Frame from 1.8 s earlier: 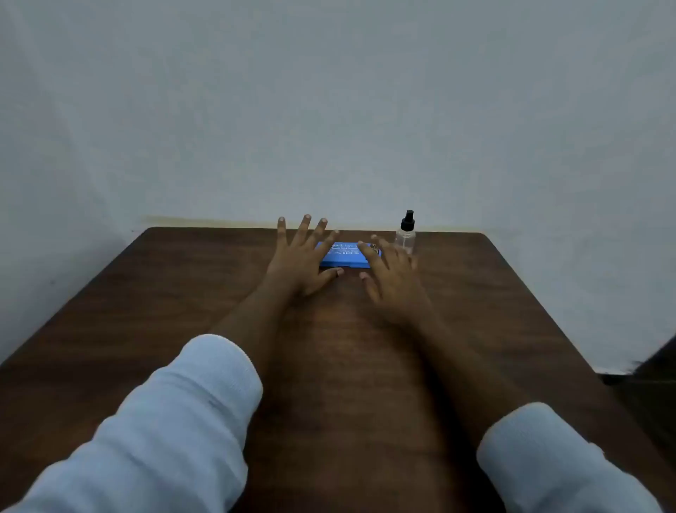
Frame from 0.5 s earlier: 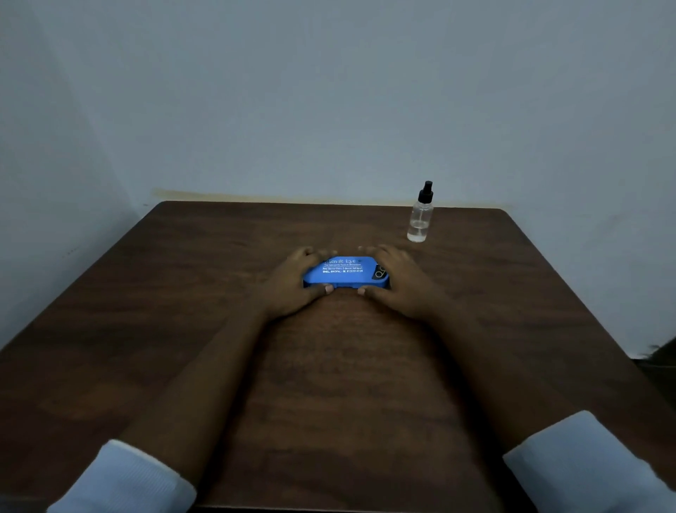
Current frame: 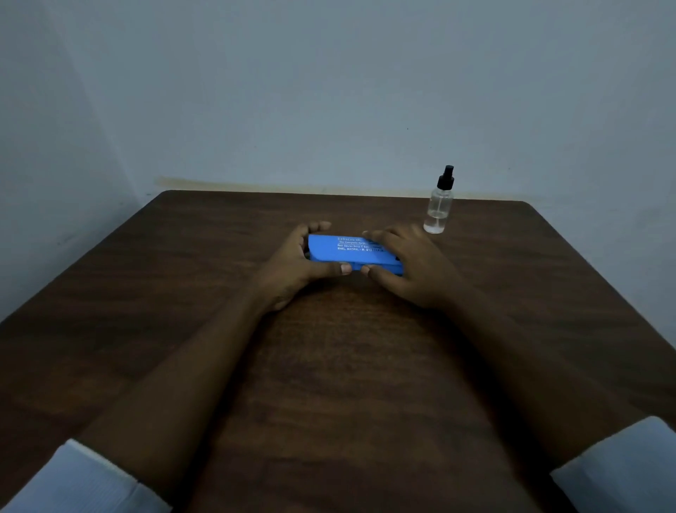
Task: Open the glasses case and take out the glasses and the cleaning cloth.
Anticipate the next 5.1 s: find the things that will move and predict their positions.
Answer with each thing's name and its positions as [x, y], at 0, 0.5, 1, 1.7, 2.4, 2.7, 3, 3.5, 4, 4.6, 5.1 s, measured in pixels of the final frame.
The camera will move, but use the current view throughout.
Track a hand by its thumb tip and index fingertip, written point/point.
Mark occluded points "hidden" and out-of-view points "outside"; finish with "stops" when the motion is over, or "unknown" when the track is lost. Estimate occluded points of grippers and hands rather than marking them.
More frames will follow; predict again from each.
blue glasses case: [354, 253] [349, 252] [358, 259] [365, 257] [370, 258] [369, 257] [367, 255] [364, 253] [363, 250] [345, 237] [344, 235]
left hand: [347, 271]/[330, 229] [342, 279]/[331, 245] [348, 287]/[343, 249] [333, 266]/[333, 237] [325, 275]/[330, 240] [326, 275]/[332, 233] [325, 275]/[332, 232] [326, 274]/[332, 230] [326, 274]/[330, 231] [309, 251]/[309, 217] [307, 243]/[306, 218]
right hand: [370, 266]/[368, 232] [368, 265]/[363, 232] [379, 242]/[379, 233] [398, 234]/[393, 228] [405, 222]/[403, 230] [410, 221]/[409, 219] [407, 238]/[396, 235] [371, 261]/[365, 253] [367, 253]/[364, 256] [377, 263]/[380, 270] [382, 262]/[381, 269]

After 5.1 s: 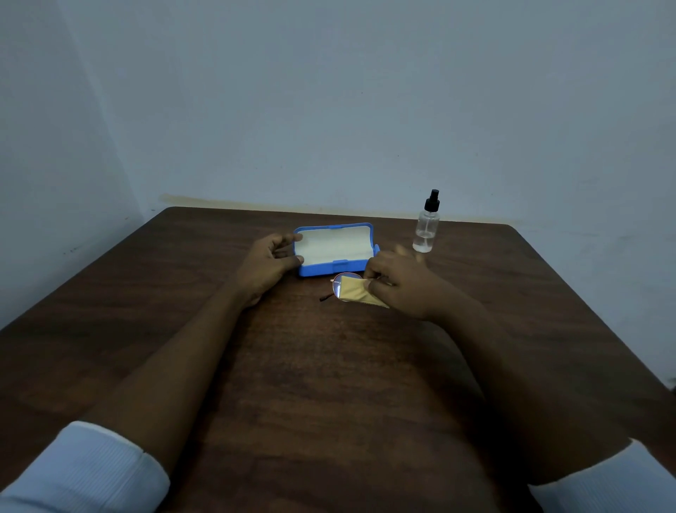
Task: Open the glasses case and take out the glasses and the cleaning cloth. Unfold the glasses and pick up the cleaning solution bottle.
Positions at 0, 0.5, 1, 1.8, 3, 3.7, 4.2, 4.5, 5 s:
round wire-frame glasses: [360, 281] [362, 277] [361, 274] [344, 273] [331, 249] [337, 256] [346, 265] [350, 266] [357, 236]
yellow cleaning cloth: [360, 292] [361, 288] [360, 284] [344, 280] [403, 297] [400, 306] stops
left hand: [302, 258]/[301, 235] [302, 252]/[301, 236] [308, 221]/[331, 241] [339, 259]/[352, 265] [311, 235]/[336, 251] [318, 239]/[343, 255] [331, 250]/[348, 262] [332, 244]/[355, 262] [335, 264]/[355, 247]
right hand: [370, 276]/[370, 283] [369, 274]/[371, 282] [369, 272]/[371, 280] [356, 270]/[348, 264] [395, 287]/[385, 284] [397, 302]/[393, 294] [364, 277]/[362, 243] [364, 275]/[356, 262] [376, 253]/[374, 244]

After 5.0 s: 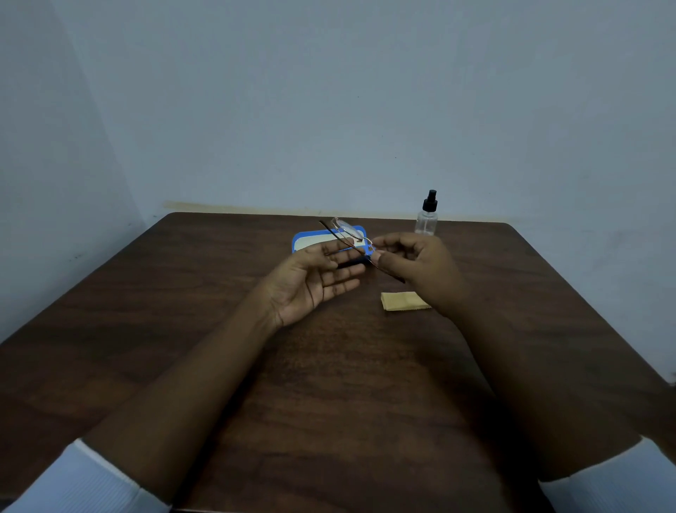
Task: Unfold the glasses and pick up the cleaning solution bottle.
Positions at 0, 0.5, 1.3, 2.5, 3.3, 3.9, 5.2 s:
round wire-frame glasses: [357, 237] [351, 232] [362, 233] [370, 229] [352, 219] [352, 214] [357, 245]
left hand: [336, 265]/[355, 248] [344, 252]/[348, 243] [315, 238]/[329, 235] [325, 246]/[329, 243] [311, 232]/[314, 237] [309, 224]/[312, 226] [317, 234]/[311, 219]
right hand: [376, 254]/[374, 245] [373, 252]/[367, 243] [390, 247]/[396, 234] [390, 236]/[390, 230] [391, 238]/[388, 237] [397, 233]/[393, 227] [399, 227]/[407, 207]

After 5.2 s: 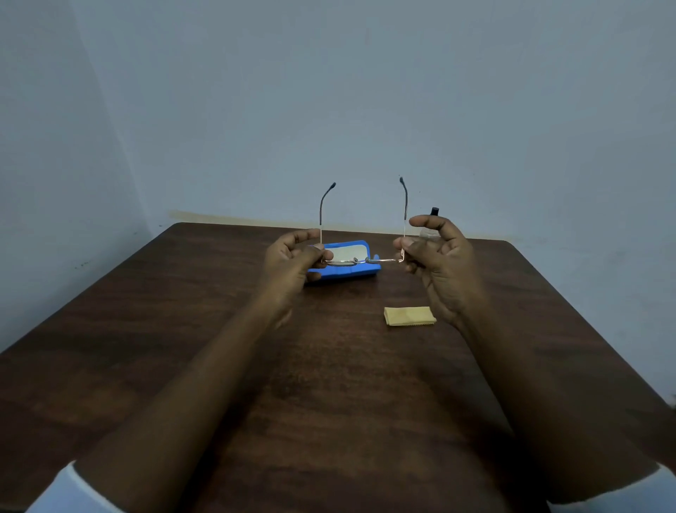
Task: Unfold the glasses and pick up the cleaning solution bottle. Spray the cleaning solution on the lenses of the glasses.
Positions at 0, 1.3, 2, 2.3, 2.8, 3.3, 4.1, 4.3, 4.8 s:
round wire-frame glasses: [362, 260] [354, 246] [325, 250] [330, 247] [327, 245] [344, 244] [366, 261] [370, 263] [373, 268]
clear spray bottle with black cap: [434, 213] [434, 213] [434, 213] [434, 213] [428, 238] [443, 272] [399, 278] [399, 281] [410, 280]
left hand: [323, 248]/[317, 233] [351, 246]/[349, 247] [325, 244]/[331, 249] [331, 245]/[337, 250] [328, 244]/[334, 249] [341, 248]/[350, 247] [362, 262]/[367, 266] [366, 266]/[370, 268] [369, 271]/[373, 272]
right hand: [404, 243]/[412, 225] [423, 230]/[421, 219] [441, 277]/[439, 281] [440, 245]/[449, 229] [422, 237]/[441, 221] [445, 251]/[425, 214] [390, 273]/[397, 227] [392, 269]/[399, 228] [394, 265]/[405, 228]

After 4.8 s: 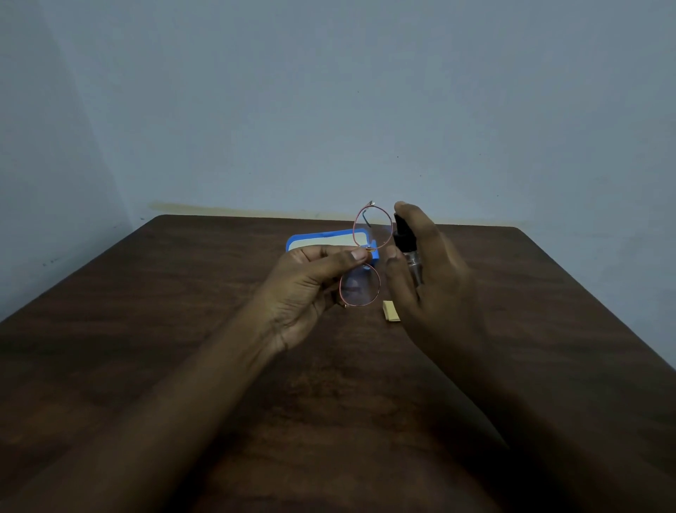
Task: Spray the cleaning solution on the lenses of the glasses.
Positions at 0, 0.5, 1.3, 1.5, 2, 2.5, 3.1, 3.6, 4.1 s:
round wire-frame glasses: [368, 255] [369, 257] [361, 249] [348, 236] [338, 224] [336, 223] [326, 220] [335, 224] [335, 224]
clear spray bottle with black cap: [412, 260] [413, 262] [412, 262] [396, 272] [385, 280] [388, 277] [391, 279] [395, 277] [396, 273]
left hand: [363, 259]/[369, 259] [364, 261]/[368, 263] [356, 251]/[364, 254] [347, 241]/[356, 242] [329, 229]/[339, 227] [332, 227]/[340, 228] [322, 225]/[330, 226] [332, 232]/[338, 232] [331, 231]/[335, 228]
right hand: [393, 250]/[404, 205] [396, 252]/[405, 211] [396, 252]/[405, 206] [379, 265]/[385, 211] [371, 277]/[367, 232] [374, 273]/[372, 226] [374, 276]/[372, 226] [375, 270]/[374, 228] [378, 267]/[379, 224]

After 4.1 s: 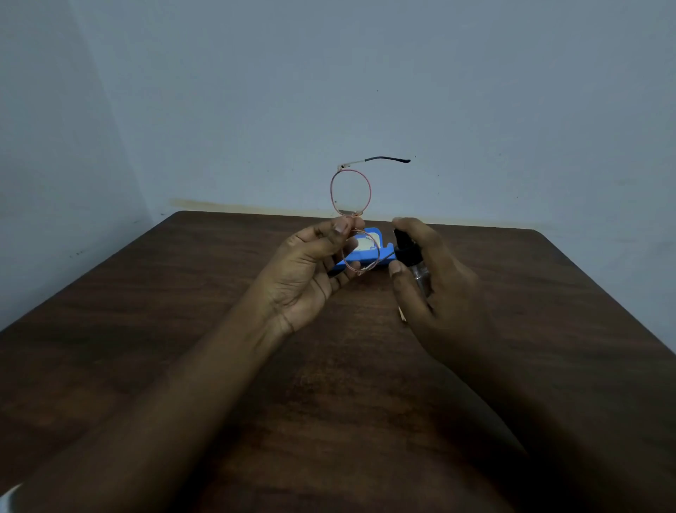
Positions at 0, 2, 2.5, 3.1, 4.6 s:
round wire-frame glasses: [355, 221] [369, 250] [319, 220] [339, 231] [371, 220]
clear spray bottle with black cap: [417, 272] [474, 245] [404, 297] [416, 286] [428, 264]
left hand: [351, 229]/[356, 225] [369, 251]/[373, 248] [328, 222]/[332, 221] [339, 232]/[340, 228] [338, 245]/[339, 250]
right hand: [398, 265]/[399, 222] [456, 204]/[453, 198] [370, 293]/[374, 268] [387, 278]/[385, 241] [403, 261]/[418, 213]

